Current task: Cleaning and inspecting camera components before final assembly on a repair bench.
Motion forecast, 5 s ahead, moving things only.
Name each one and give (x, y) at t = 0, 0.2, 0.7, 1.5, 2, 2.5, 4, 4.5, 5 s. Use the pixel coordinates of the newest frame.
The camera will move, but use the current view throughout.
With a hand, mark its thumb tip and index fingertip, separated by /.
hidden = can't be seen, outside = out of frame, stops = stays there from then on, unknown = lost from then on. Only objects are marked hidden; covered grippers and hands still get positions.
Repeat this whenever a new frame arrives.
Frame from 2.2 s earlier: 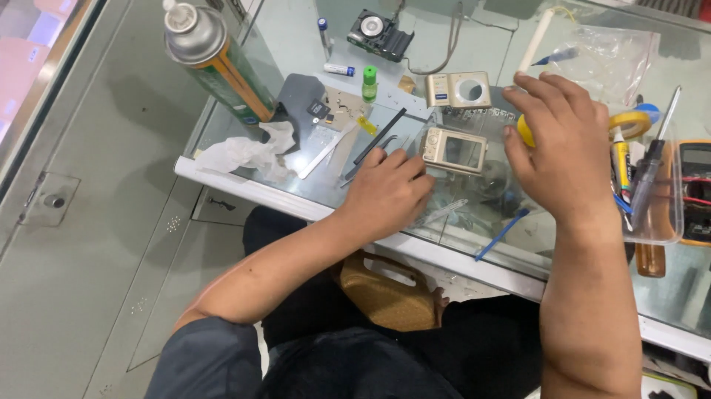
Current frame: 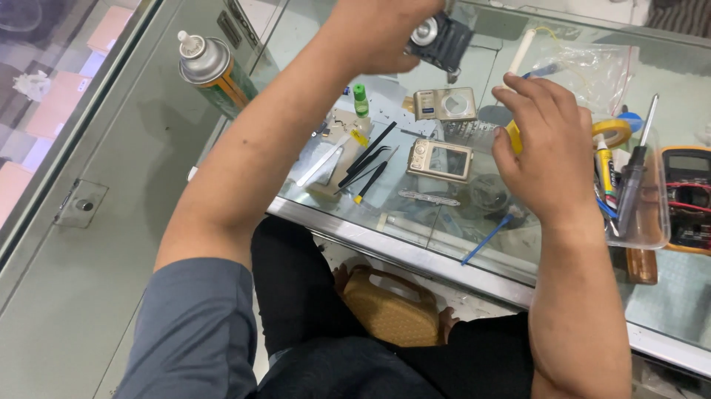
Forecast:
black camera body with lens and green circuit board: hidden (469, 106) (433, 126) (435, 130) (430, 114) (369, 66) (399, 105) (399, 117) (388, 123)
silver camera back cover with screen window: (440, 161) (440, 161) (440, 161) (440, 161) (440, 161) (433, 156) (490, 144) (455, 120) (431, 133)
right hand: (504, 131)/(499, 92) (528, 120)/(538, 57) (507, 116)/(497, 110) (495, 133)/(492, 127) (509, 110)/(505, 79) (430, 181)/(436, 131) (519, 136)/(477, 91) (452, 152)/(460, 87) (428, 163)/(443, 91)

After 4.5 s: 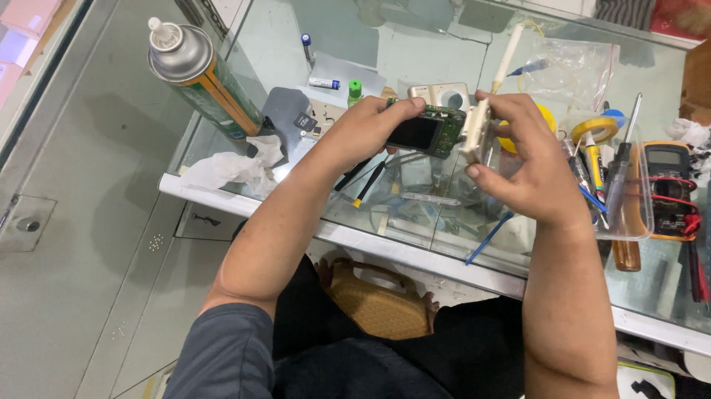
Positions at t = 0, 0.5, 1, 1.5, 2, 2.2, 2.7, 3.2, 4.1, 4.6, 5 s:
black camera body with lens and green circuit board: (423, 130) (408, 135) (446, 92) (467, 126) (466, 124) (467, 122) (461, 123) (417, 90) (420, 110) (384, 101) (374, 98)
silver camera back cover with screen window: (475, 131) (447, 142) (530, 94) (483, 126) (479, 126) (480, 125) (476, 123) (474, 136) (438, 164) stops
left hand: (420, 100)/(410, 137) (425, 91)/(437, 135) (419, 106)/(445, 117) (453, 151)/(459, 120) (454, 151)/(454, 117) (453, 154)/(455, 114) (454, 143)/(451, 115) (407, 101)/(424, 76) (417, 104)/(427, 93) (369, 85)/(382, 91) (356, 80)/(355, 90)
right hand: (471, 163)/(478, 95) (439, 171)/(460, 99) (496, 130)/(538, 62) (477, 133)/(492, 80) (468, 137)/(486, 81) (467, 138)/(487, 77) (464, 142)/(484, 77) (467, 156)/(488, 97) (398, 227)/(389, 215) (377, 221)/(385, 224) (397, 125)/(407, 125)

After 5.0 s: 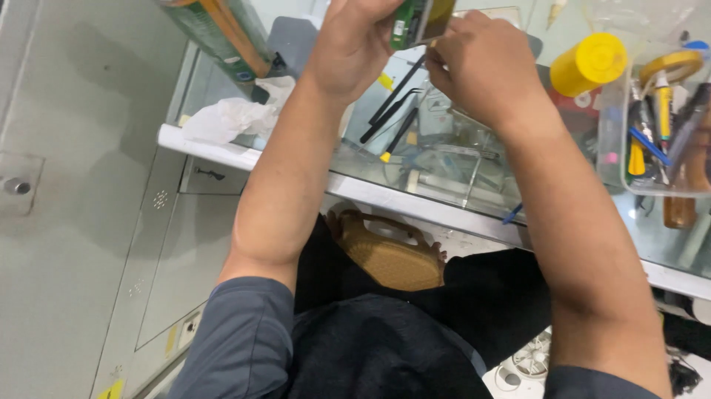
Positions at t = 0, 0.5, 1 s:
black camera body with lens and green circuit board: (422, 20) (430, 24) (464, 33)
left hand: outside/(398, 8) outside (463, 15)/(450, 22)
right hand: (434, 60)/(446, 58) (435, 38)/(437, 40) (491, 150)/(491, 132)

